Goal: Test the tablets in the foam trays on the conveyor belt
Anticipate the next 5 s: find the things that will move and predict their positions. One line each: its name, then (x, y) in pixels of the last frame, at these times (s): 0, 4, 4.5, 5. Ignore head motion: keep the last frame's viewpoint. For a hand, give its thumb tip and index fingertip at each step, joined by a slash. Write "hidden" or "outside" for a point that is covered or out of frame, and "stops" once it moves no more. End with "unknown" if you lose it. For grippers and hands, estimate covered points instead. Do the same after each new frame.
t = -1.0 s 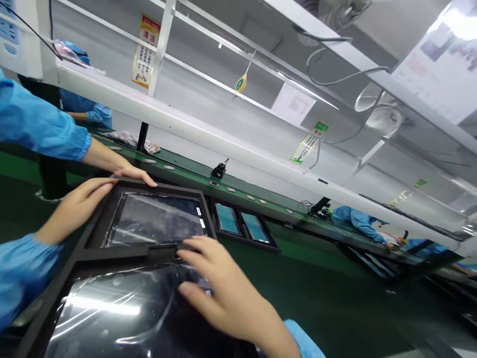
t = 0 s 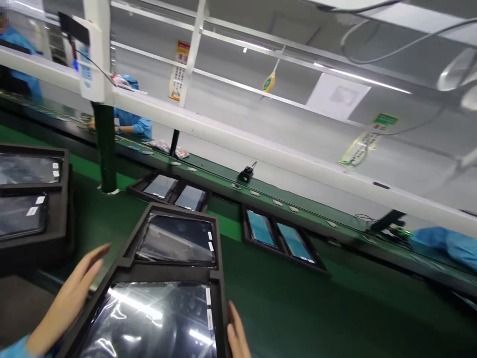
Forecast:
right hand: (233, 319)/(224, 299) (205, 206)/(201, 205) (201, 234)/(198, 231) (160, 237)/(155, 229)

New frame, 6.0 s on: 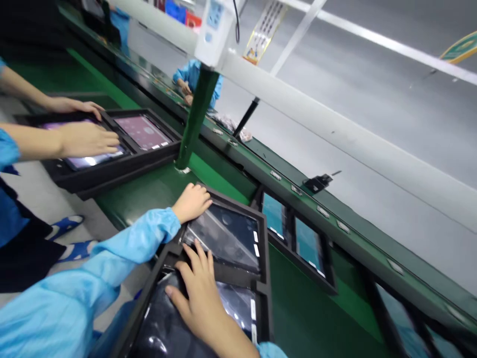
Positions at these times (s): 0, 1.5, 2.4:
left hand: (211, 203)/(204, 199) outside outside/(136, 290)
right hand: (166, 290)/(171, 269) (249, 229)/(245, 215) (203, 254)/(195, 243)

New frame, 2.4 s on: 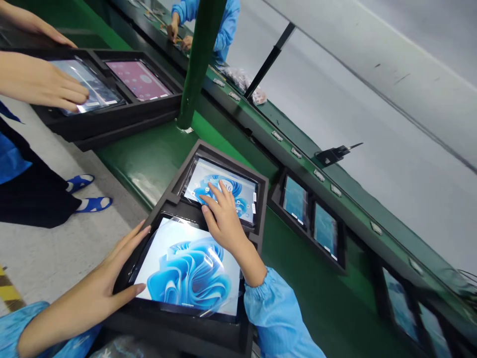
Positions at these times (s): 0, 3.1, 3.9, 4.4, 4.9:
right hand: (205, 206)/(198, 198) (251, 208)/(269, 193) (253, 208)/(268, 192) (250, 208)/(268, 193) (254, 207)/(268, 194)

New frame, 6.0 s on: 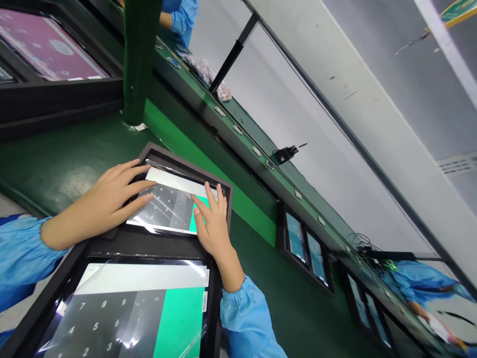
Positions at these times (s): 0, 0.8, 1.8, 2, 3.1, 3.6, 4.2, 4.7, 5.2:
left hand: (149, 198)/(156, 184) (146, 196)/(153, 182) (139, 191)/(148, 178) (138, 192)/(148, 178) stops
right hand: (195, 208)/(187, 196) (232, 211)/(225, 192) (215, 218)/(239, 197) (214, 216)/(238, 195) (191, 210)/(187, 196) (218, 208)/(210, 198) (215, 220)/(234, 198) (214, 218)/(237, 195) (195, 237)/(184, 225)

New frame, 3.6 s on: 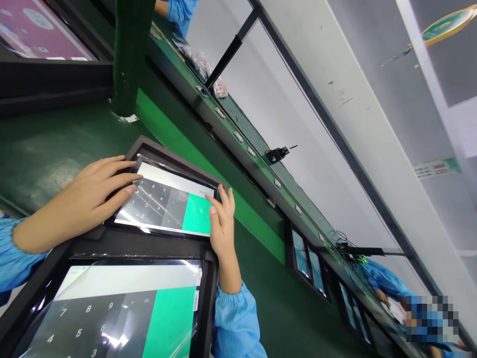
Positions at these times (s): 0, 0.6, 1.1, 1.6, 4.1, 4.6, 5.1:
right hand: (212, 207)/(204, 196) (208, 218)/(227, 196) (208, 216)/(231, 194) (188, 236)/(177, 224) (184, 317)/(220, 269) (184, 317)/(221, 271) (185, 317)/(194, 284)

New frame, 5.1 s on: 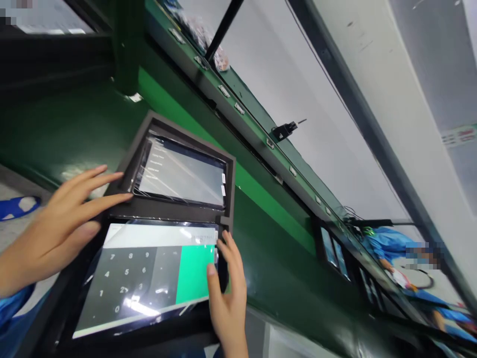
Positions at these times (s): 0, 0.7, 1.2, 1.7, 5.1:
right hand: (212, 268)/(217, 244) (176, 318)/(165, 294) unknown

